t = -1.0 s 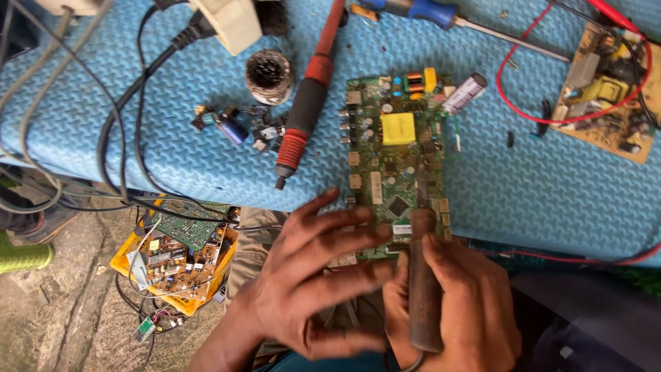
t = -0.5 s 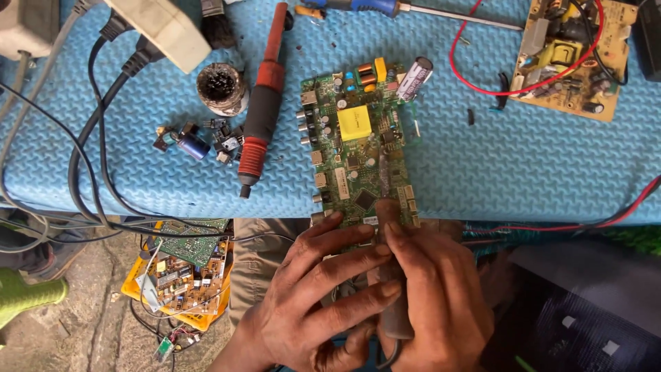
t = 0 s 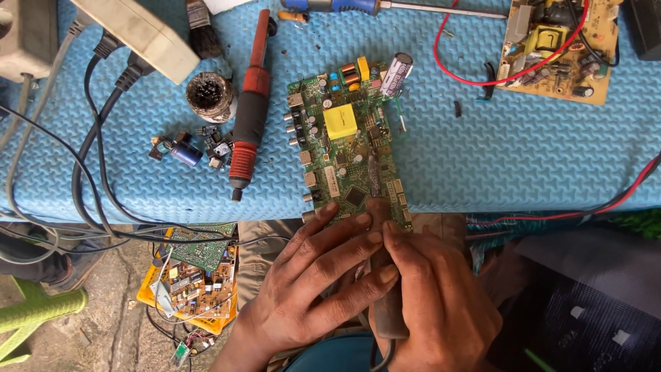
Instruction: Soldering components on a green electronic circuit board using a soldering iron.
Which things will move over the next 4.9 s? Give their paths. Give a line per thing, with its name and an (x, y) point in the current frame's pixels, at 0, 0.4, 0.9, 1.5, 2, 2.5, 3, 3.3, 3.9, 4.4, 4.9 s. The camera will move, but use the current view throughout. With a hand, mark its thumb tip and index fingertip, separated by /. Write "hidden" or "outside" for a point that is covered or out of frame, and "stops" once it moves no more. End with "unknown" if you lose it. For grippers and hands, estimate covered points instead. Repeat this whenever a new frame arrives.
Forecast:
brown-handled soldering iron: (383, 248) (388, 246) (380, 243) (363, 244) (355, 242) (365, 238) (360, 237) (360, 234) (363, 233) (360, 235) (351, 233)
left hand: (372, 285)/(387, 269) (371, 277)/(389, 260) (374, 271)/(385, 249) (393, 262)/(374, 231) (377, 256)/(368, 228) (388, 249)/(384, 229) (385, 252)/(377, 228) (380, 243)/(377, 225) (381, 240)/(384, 224) (379, 246)/(382, 227) (371, 238)/(379, 225)
right hand: (400, 244)/(382, 231) (413, 250)/(387, 229) (392, 270)/(391, 228) (419, 252)/(428, 217) (403, 243)/(408, 223) (402, 239)/(404, 225) (408, 239)/(402, 225) (401, 240)/(392, 231) (397, 240)/(392, 234) (394, 243)/(390, 230) (392, 243)/(390, 232)

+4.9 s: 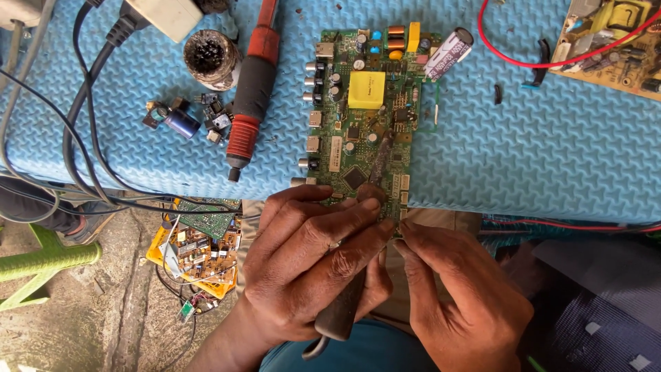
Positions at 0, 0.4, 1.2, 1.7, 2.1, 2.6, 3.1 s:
left hand: (380, 243)/(392, 229) (381, 246)/(391, 234) (373, 235)/(390, 234) (375, 235)/(389, 235) (376, 236)/(391, 235) (375, 236)/(392, 234) (381, 243)/(391, 243)
right hand: (403, 245)/(403, 233) (404, 245)/(406, 232) (481, 106)/(487, 114) (418, 107)/(416, 109) (409, 111)/(409, 95) (416, 117)/(411, 98) (461, 159)/(459, 151)

